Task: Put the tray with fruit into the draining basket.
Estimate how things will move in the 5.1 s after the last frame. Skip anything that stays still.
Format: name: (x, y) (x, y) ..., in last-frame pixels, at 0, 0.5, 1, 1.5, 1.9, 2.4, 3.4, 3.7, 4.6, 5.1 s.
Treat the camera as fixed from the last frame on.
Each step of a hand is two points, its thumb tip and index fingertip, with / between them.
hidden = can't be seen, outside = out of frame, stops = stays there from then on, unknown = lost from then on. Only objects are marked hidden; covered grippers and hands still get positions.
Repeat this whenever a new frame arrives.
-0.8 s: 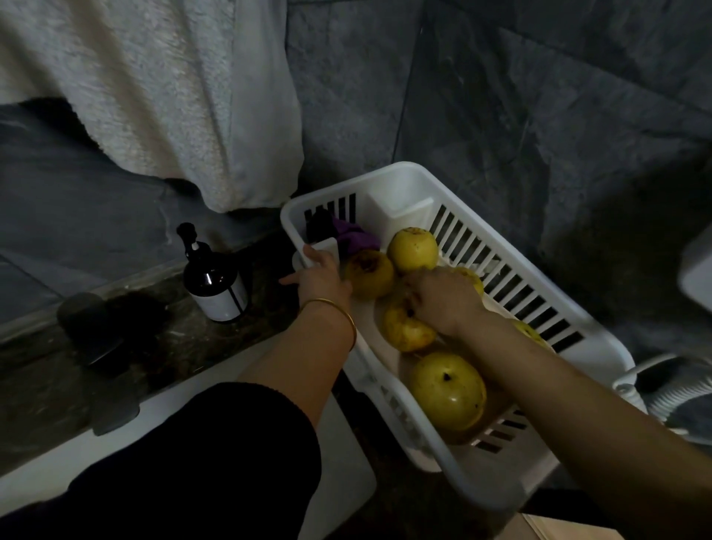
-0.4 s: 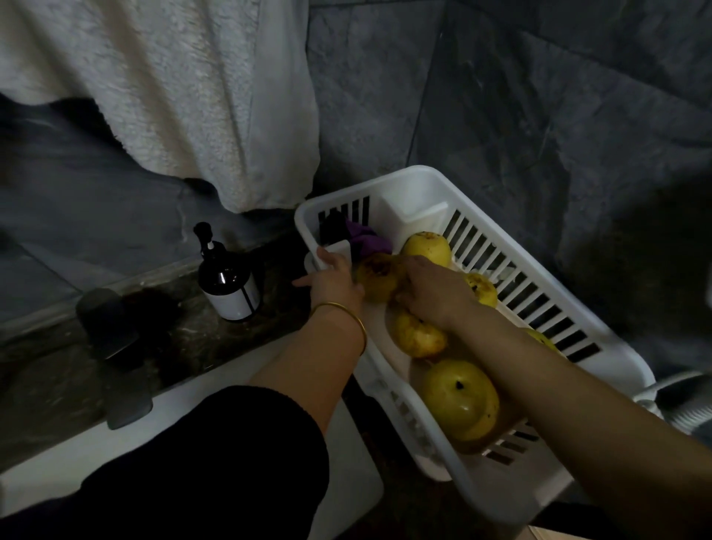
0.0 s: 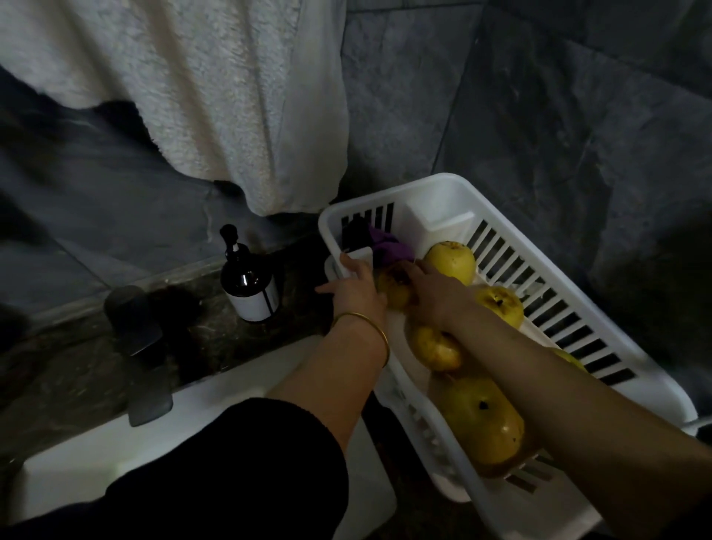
left hand: (371, 314)/(375, 276) (373, 311)/(375, 277) (373, 323)/(377, 277) (358, 356)/(392, 316) (349, 391)/(390, 336) (352, 403)/(388, 340) (351, 368)/(388, 316) (378, 326)/(383, 280) (383, 321)/(373, 288) (384, 318)/(372, 290)
right hand: (406, 307)/(401, 257) (406, 286)/(409, 258) (408, 323)/(409, 330) (389, 377)/(380, 357) (381, 376)/(386, 336) (384, 379)/(392, 343) (394, 358)/(389, 342) (395, 367)/(393, 341) (410, 317)/(417, 317) (415, 312)/(427, 312)

